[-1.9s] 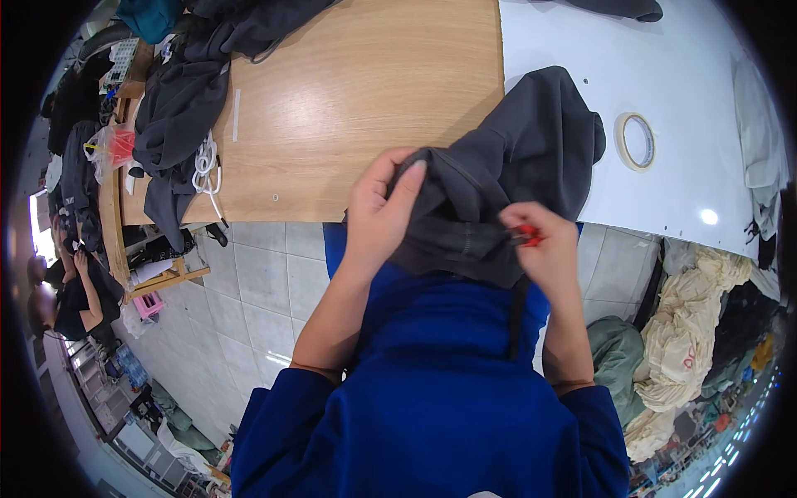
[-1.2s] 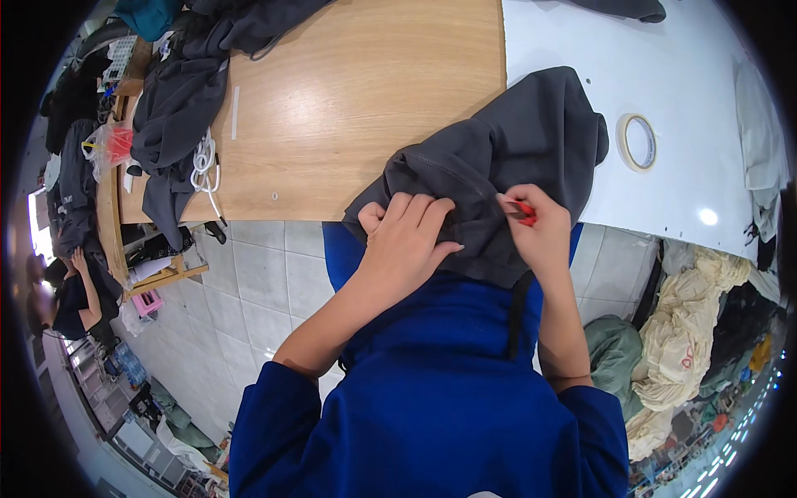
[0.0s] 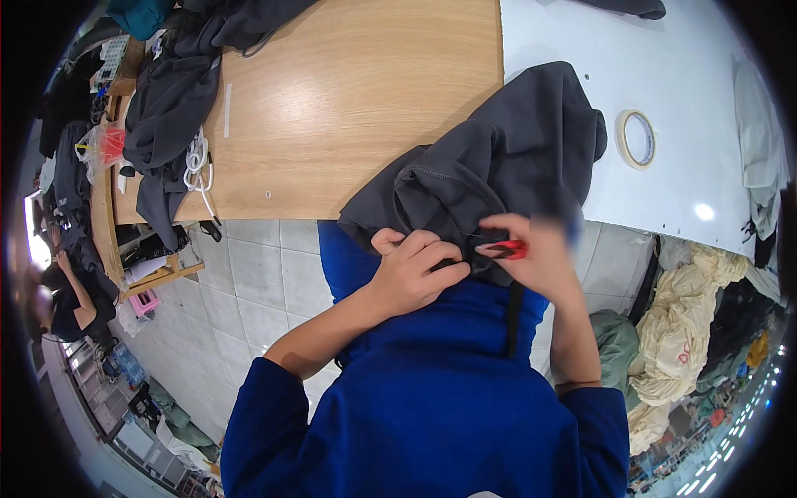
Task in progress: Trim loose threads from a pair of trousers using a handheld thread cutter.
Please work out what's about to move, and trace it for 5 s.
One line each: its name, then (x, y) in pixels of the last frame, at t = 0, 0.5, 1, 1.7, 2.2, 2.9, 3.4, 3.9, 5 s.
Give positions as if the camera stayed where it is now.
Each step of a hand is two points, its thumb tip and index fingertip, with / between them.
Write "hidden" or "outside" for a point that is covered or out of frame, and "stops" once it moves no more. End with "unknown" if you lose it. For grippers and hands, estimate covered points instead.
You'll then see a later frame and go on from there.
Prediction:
dark gray trousers: (488, 174) (489, 175) (490, 175) (442, 165) (450, 160) (416, 152) (414, 153) (418, 152) (380, 148)
red thread cutter: (503, 250) (651, 229) (588, 238) (582, 219) (615, 189) (558, 197) (549, 160) (451, 233) (459, 222)
left hand: (451, 269)/(460, 270) (464, 275)/(475, 275) (458, 249)/(459, 242) (304, 140)/(293, 117) (363, 174)/(386, 171) (388, 161)/(423, 160) (384, 168)/(424, 172) (353, 140)/(380, 124) (393, 185)/(404, 188)
right hand: (498, 242)/(496, 233) (630, 208)/(626, 200) (559, 208)/(555, 215) (573, 189)/(566, 172) (584, 165)/(577, 151) (533, 168)/(527, 137) (535, 149)/(534, 130) (419, 234)/(405, 213) (432, 216)/(439, 200)

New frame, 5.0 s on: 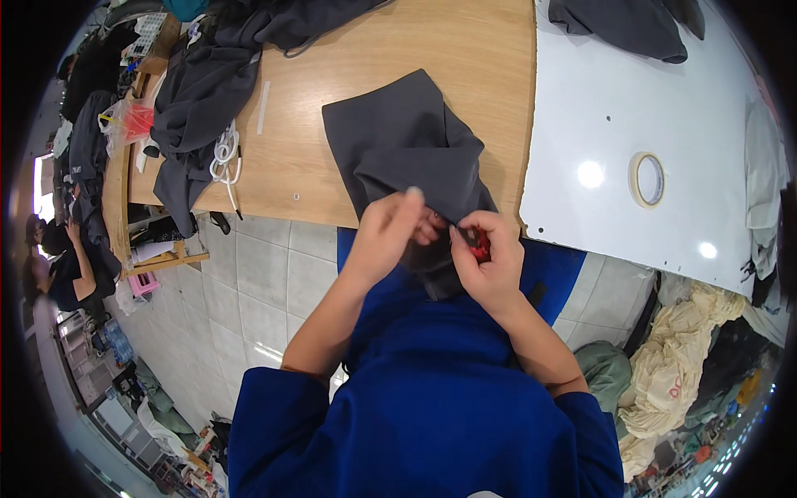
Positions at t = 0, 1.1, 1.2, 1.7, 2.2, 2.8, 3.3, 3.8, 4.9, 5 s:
dark gray trousers: (413, 168) (418, 181) stops
red thread cutter: (479, 245) (506, 252) (506, 252) (512, 257) (504, 246) (512, 269) (524, 260) (511, 254) (530, 258) (533, 250)
left hand: (423, 205)/(432, 208) (454, 224)/(453, 194) (455, 226)/(454, 196) (452, 222)/(450, 191) (453, 220)/(451, 189) (453, 217)/(459, 193) (458, 227)/(457, 187) (463, 235)/(462, 195) (423, 224)/(448, 217) (407, 232)/(441, 220)
right hand: (455, 237)/(464, 223) (488, 247)/(498, 225) (487, 247)/(497, 227) (492, 254)/(502, 235) (493, 245)/(501, 228) (474, 252)/(486, 222) (485, 276)/(513, 232) (492, 252)/(504, 226) (491, 246)/(495, 225) (500, 249)/(495, 243)

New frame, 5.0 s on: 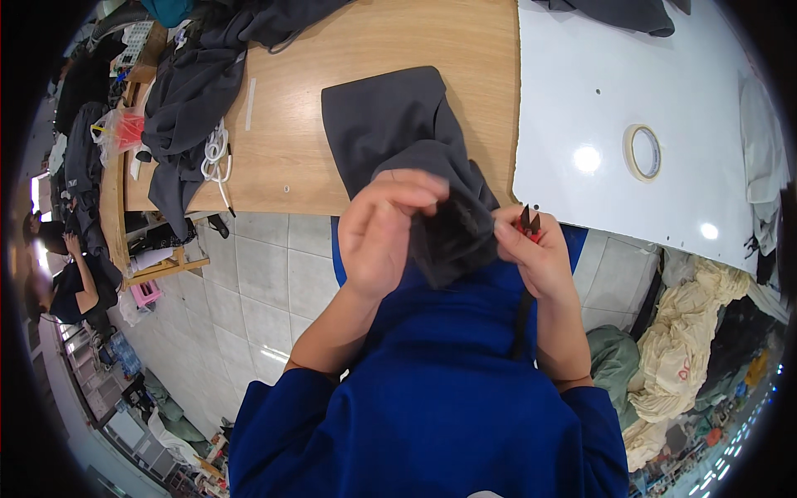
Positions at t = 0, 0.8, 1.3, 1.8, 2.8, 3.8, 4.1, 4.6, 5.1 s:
dark gray trousers: (408, 159) (424, 170) (422, 168) (424, 168) (434, 175) (439, 163) stops
red thread cutter: (529, 227) (577, 226) (582, 219) (606, 221) (545, 262) (532, 229) (506, 218) (573, 192) (560, 178)
left hand: (395, 209)/(429, 196) (473, 221)/(477, 219) (467, 206)/(475, 204) (457, 192)/(471, 203) (438, 141)/(432, 130) (455, 193)/(459, 186) (454, 198)/(456, 185) (297, 127)/(296, 95) (475, 204)/(488, 190)
right hand: (495, 227)/(489, 222) (536, 205)/(532, 206) (554, 213)/(547, 185) (605, 196)/(595, 201) (513, 263)/(517, 260) (514, 224)/(527, 200) (494, 216)/(505, 193) (540, 182)/(550, 164) (533, 169)/(531, 160)

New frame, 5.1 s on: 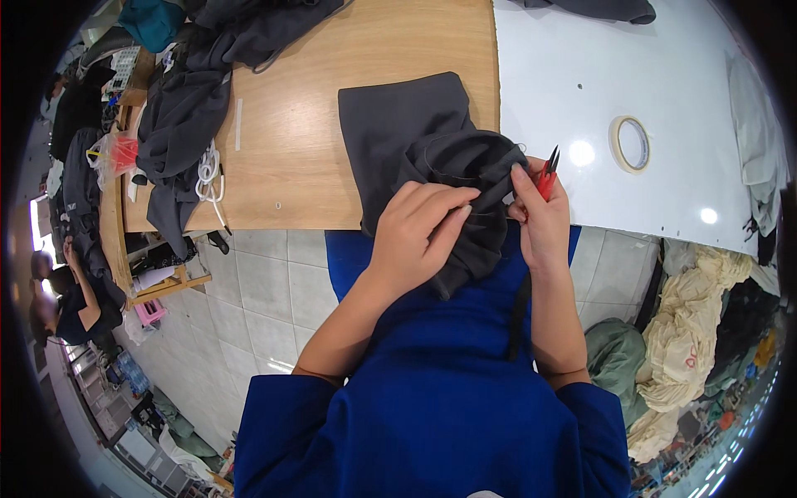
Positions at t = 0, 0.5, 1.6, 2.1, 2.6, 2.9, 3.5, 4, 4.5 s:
dark gray trousers: (430, 172) (426, 163) (423, 169) (422, 169) (423, 165) (423, 165) (423, 165) (443, 170) (426, 156)
red thread cutter: (545, 178) (507, 265) (528, 276) (531, 242) (528, 235) (531, 234) (549, 228) (547, 212) (540, 231)
left hand: (460, 210)/(472, 195) (455, 187)/(464, 188) (463, 184)/(472, 186) (472, 202)/(477, 193) (491, 226)/(483, 180) (498, 236)/(490, 182) (482, 240)/(478, 173) (419, 175)/(412, 120) (487, 219)/(496, 205)
right hand: (518, 171)/(516, 162) (488, 256)/(472, 254) (496, 253)/(500, 239) (516, 248)/(533, 220) (523, 240)/(535, 215) (521, 237)/(535, 208) (530, 229)/(547, 203) (516, 204)/(528, 179) (512, 216)/(509, 207)

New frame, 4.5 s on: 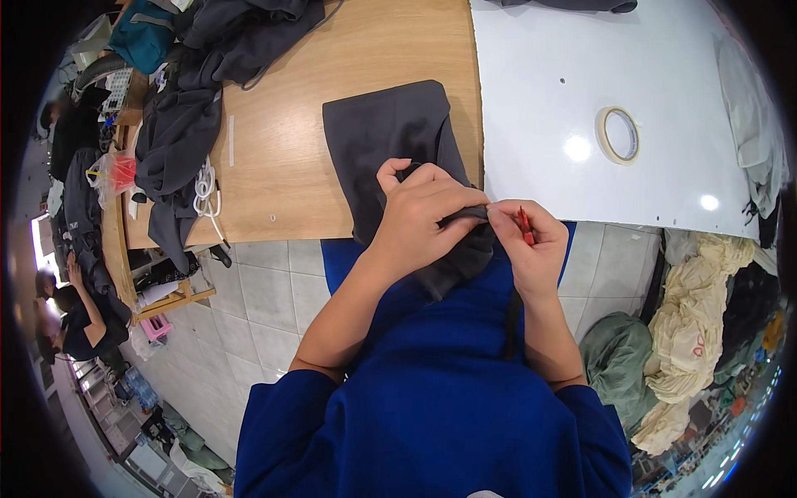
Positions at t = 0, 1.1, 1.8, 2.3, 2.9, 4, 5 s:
dark gray trousers: (408, 162) (406, 166) (403, 173) (408, 177) (429, 179) stops
red thread cutter: (526, 228) (503, 235) (505, 224) (524, 240) (573, 205) (543, 210) (536, 225)
left hand: (472, 220)/(480, 206) (457, 218)/(468, 206) (457, 229)/(452, 214) (443, 237)/(430, 241) (384, 201)/(379, 186) (436, 222)/(438, 207) (454, 252)/(442, 251)
right hand: (496, 215)/(492, 206) (488, 246)/(499, 210) (474, 247)/(473, 222) (480, 252)/(495, 236) (537, 203)/(551, 211) (536, 196)/(526, 185) (551, 192)/(520, 187)

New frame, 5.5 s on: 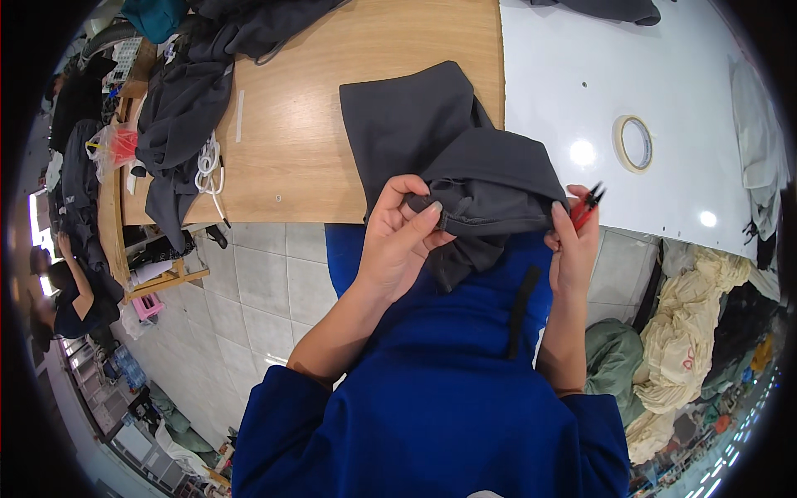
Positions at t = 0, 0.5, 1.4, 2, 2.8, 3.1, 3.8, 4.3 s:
red thread cutter: (584, 209) (535, 248) (529, 227) (515, 228) (534, 236) (527, 252) (527, 232) (524, 228)
left hand: (429, 209)/(419, 192) (463, 225)/(442, 180) (460, 213)/(443, 166) (468, 229)/(450, 181) (461, 228)/(443, 167) (470, 235)/(452, 177) (466, 228)/(447, 160) (470, 229)/(448, 158)
right hand: (550, 207)/(566, 190) (495, 225)/(502, 218) (504, 236)/(520, 197) (500, 236)/(513, 203) (492, 237)/(503, 210) (491, 226)/(499, 221) (505, 238)/(516, 204) (507, 234)/(515, 207)

